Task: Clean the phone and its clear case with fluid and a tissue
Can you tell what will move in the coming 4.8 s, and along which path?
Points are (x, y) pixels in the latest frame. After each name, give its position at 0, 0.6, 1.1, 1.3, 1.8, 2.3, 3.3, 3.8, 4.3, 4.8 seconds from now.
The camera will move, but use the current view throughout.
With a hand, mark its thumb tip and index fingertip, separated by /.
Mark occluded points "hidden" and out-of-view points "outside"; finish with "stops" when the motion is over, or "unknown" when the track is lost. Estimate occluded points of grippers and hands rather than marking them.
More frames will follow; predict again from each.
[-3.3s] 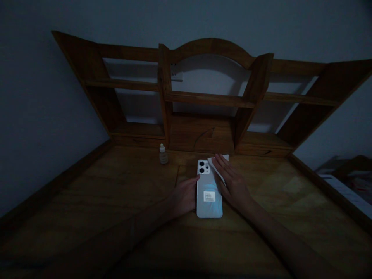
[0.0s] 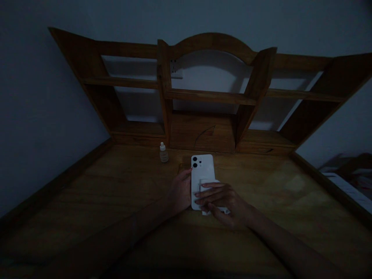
white smartphone: hidden hidden (206, 185) (206, 184) (202, 178) (193, 168) hidden hidden (201, 172) (195, 171)
white tissue: (212, 194) (224, 175) (217, 167) (215, 168) (213, 168) (216, 172) (214, 170) (207, 177) (206, 189) (209, 173)
right hand: (209, 208)/(200, 213) (215, 186)/(205, 179) (216, 180)/(209, 164) (219, 182)/(210, 164) (217, 181)/(207, 169) (216, 187)/(204, 179) (213, 189)/(202, 174) (207, 195)/(194, 183) (211, 209)/(196, 209) (213, 192)/(200, 183)

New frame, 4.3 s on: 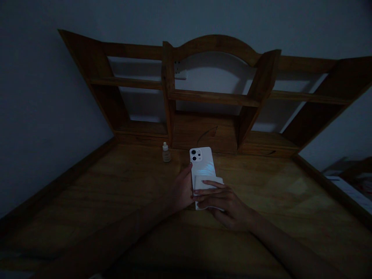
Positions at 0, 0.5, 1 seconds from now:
white tissue: (208, 189) (211, 174) (215, 164)
left hand: (194, 163)/(213, 169) (197, 171)/(205, 170) unknown
right hand: (213, 209)/(198, 210) (215, 193)/(202, 184) (224, 180)/(216, 165)

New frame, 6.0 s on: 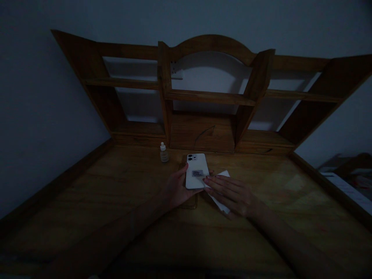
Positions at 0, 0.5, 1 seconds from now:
white tissue: (219, 193) (219, 191) (209, 186)
right hand: (220, 202)/(207, 190) (218, 194)/(209, 183) (208, 194)/(198, 183)

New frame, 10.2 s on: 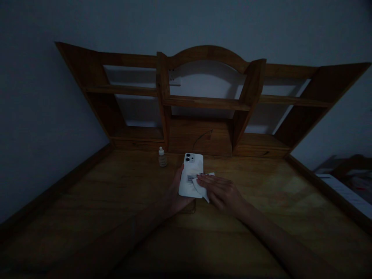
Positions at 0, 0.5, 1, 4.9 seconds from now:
white smartphone: (191, 175) (196, 178) (192, 175) (233, 166)
white tissue: (202, 187) (196, 193) (199, 192) (155, 180)
clear phone case: (185, 198) (185, 198) (185, 198) (185, 190)
left hand: (192, 167)/(205, 171) (191, 169)/(204, 176) (189, 167)/(204, 171) (184, 173)/(184, 170)
right hand: (211, 193)/(198, 183) (204, 198)/(189, 189) (206, 198)/(193, 190) (230, 166)/(229, 163)

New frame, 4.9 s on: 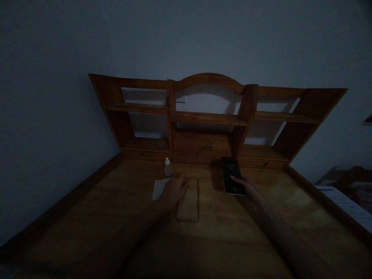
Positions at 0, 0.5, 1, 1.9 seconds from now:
white smartphone: (233, 177) (230, 183) (227, 185) (215, 197)
clear phone case: (188, 199) (199, 197) (204, 193) (208, 201)
left hand: (188, 183)/(188, 179) (188, 182)/(190, 174) (194, 188)/(196, 177) (194, 178)/(197, 181)
right hand: (230, 177)/(230, 174) (229, 180)/(227, 177) (226, 183)/(227, 181) (220, 192)/(218, 188)

